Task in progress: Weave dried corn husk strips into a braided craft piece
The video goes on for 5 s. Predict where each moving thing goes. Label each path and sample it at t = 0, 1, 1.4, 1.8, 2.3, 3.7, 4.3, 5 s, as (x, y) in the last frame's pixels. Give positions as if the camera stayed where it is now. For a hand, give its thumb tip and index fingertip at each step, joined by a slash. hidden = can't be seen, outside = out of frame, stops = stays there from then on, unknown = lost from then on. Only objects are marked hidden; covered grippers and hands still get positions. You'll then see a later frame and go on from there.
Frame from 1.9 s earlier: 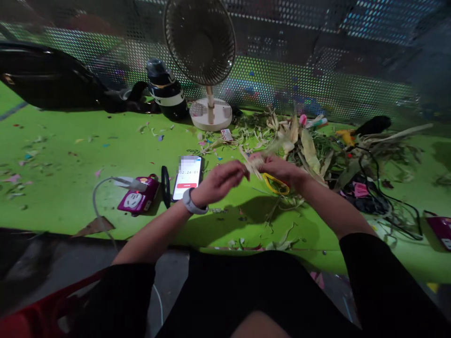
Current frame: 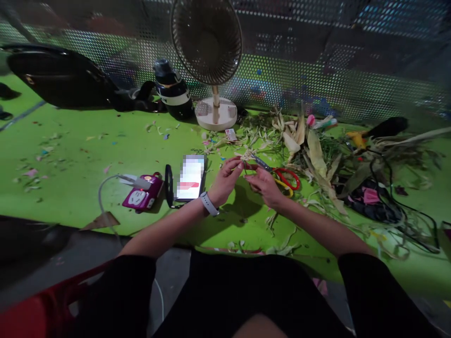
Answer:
braided corn husk strips: (247, 158) (248, 166) (250, 166) (251, 170) (253, 178) stops
left hand: (243, 165)/(247, 169) (242, 173)/(243, 177) (245, 177)/(247, 181) (248, 183)/(246, 185) (252, 189)/(249, 194) (251, 181)/(249, 183) (250, 182)/(248, 185) (248, 187)/(249, 190)
right hand: (243, 177)/(242, 169) (250, 174)/(252, 180) (258, 163)/(256, 172) (256, 164)/(257, 173) (255, 169)/(258, 178) (258, 175)/(262, 185) (259, 179)/(261, 186) (248, 176)/(250, 179)

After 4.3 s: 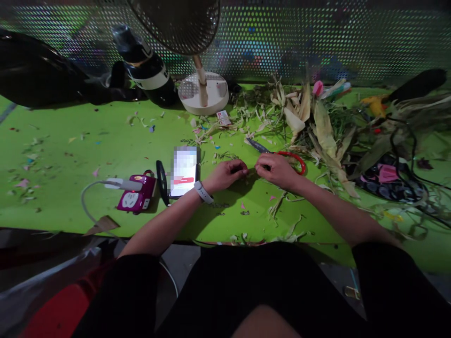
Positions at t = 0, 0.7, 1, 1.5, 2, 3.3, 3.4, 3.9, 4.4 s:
left hand: (248, 173)/(247, 176) (246, 178)/(248, 180) (249, 178)/(247, 182) (249, 176)/(246, 183) (247, 176)/(242, 182) (248, 176)/(244, 182) (247, 176)/(245, 181) (245, 176)/(245, 181) (243, 187)/(247, 183)
right hand: (258, 168)/(261, 175) (246, 165)/(249, 169) (243, 163)/(244, 165) (258, 182)/(252, 175) (250, 179)/(247, 176) (254, 181)/(251, 182) (254, 182)/(251, 183) (252, 189)/(248, 188) (253, 189)/(248, 188)

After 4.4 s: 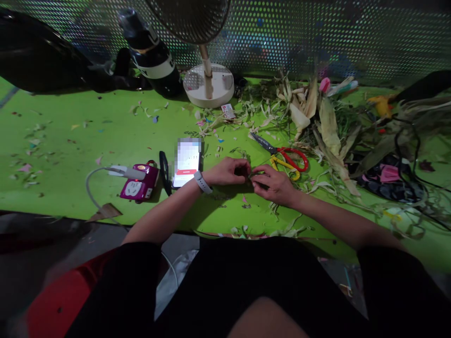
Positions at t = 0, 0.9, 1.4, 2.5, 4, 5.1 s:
braided corn husk strips: (250, 173) (254, 170) (253, 165) (254, 163) (252, 164) (248, 158)
left hand: (245, 181)/(249, 177) (248, 179)/(251, 177) (251, 177)/(252, 179) (253, 167)/(251, 168) (251, 170)/(251, 167) (253, 165)/(249, 168)
right hand: (255, 183)/(250, 182) (259, 177)/(255, 168) (261, 168)/(256, 167) (259, 163)/(258, 160) (246, 154)/(243, 155) (251, 170)/(254, 170)

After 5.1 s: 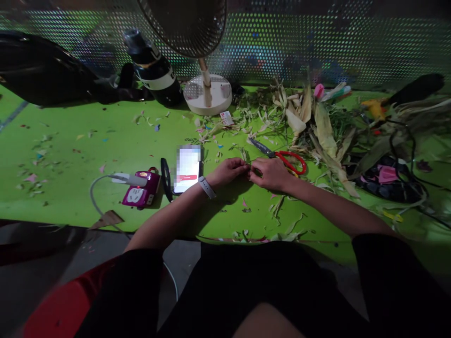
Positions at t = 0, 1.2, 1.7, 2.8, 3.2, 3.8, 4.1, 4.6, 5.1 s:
braided corn husk strips: (247, 162) (250, 168) (249, 165) (251, 166) (253, 166) (252, 166) (253, 168) (258, 170) (259, 168)
left hand: (252, 169)/(248, 172) (251, 172)/(249, 169) (249, 172)/(247, 166) (247, 170)/(251, 169) (247, 171)/(251, 169) (248, 170)/(253, 168) (248, 170)/(252, 167) (254, 179)/(255, 175) (259, 168)/(254, 167)
right hand: (250, 173)/(253, 174) (258, 176)/(259, 178) (254, 173)/(243, 158) (254, 168)/(250, 160) (253, 167)/(245, 165) (256, 165)/(252, 166) (259, 163)/(256, 165) (264, 162)/(261, 163) (261, 163)/(257, 164)

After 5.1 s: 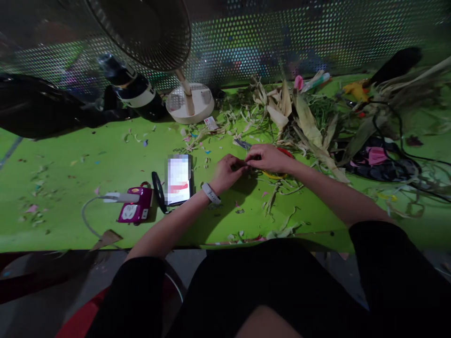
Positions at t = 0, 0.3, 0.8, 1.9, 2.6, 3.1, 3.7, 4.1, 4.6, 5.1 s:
braided corn husk strips: (247, 168) (249, 166) (249, 166) (251, 189) stops
left hand: (248, 168)/(243, 167) (246, 167)/(244, 169) (243, 167)/(240, 169) (255, 181)/(250, 184) (252, 175)/(248, 179) (258, 182)/(251, 183) (254, 177)/(247, 179) (252, 177)/(246, 177) (250, 181)/(249, 174) (250, 185)/(250, 178)
right hand: (248, 163)/(245, 165) (254, 170)/(252, 163) (268, 174)/(270, 177) (260, 169)/(264, 170) (262, 171)/(264, 172) (244, 168)/(242, 164) (256, 180)/(252, 181) (256, 176)/(255, 179) (259, 180)/(258, 181) (258, 182)/(252, 172)

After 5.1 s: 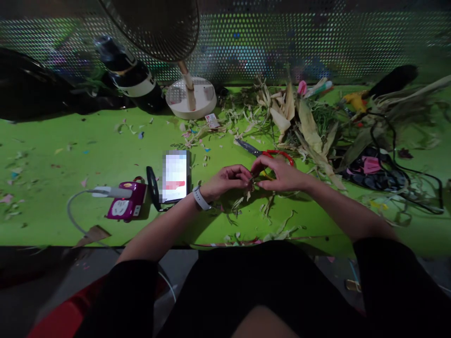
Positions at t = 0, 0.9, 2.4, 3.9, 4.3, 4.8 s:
left hand: (251, 186)/(250, 179) (248, 182)/(247, 175) (248, 178)/(252, 171) (247, 168)/(243, 178) (255, 177)/(251, 184) (245, 174)/(242, 180)
right hand: (259, 184)/(253, 174) (257, 183)/(251, 169) (249, 174)/(252, 173) (246, 176)/(251, 174) (245, 173)/(250, 173) (250, 172)/(249, 169)

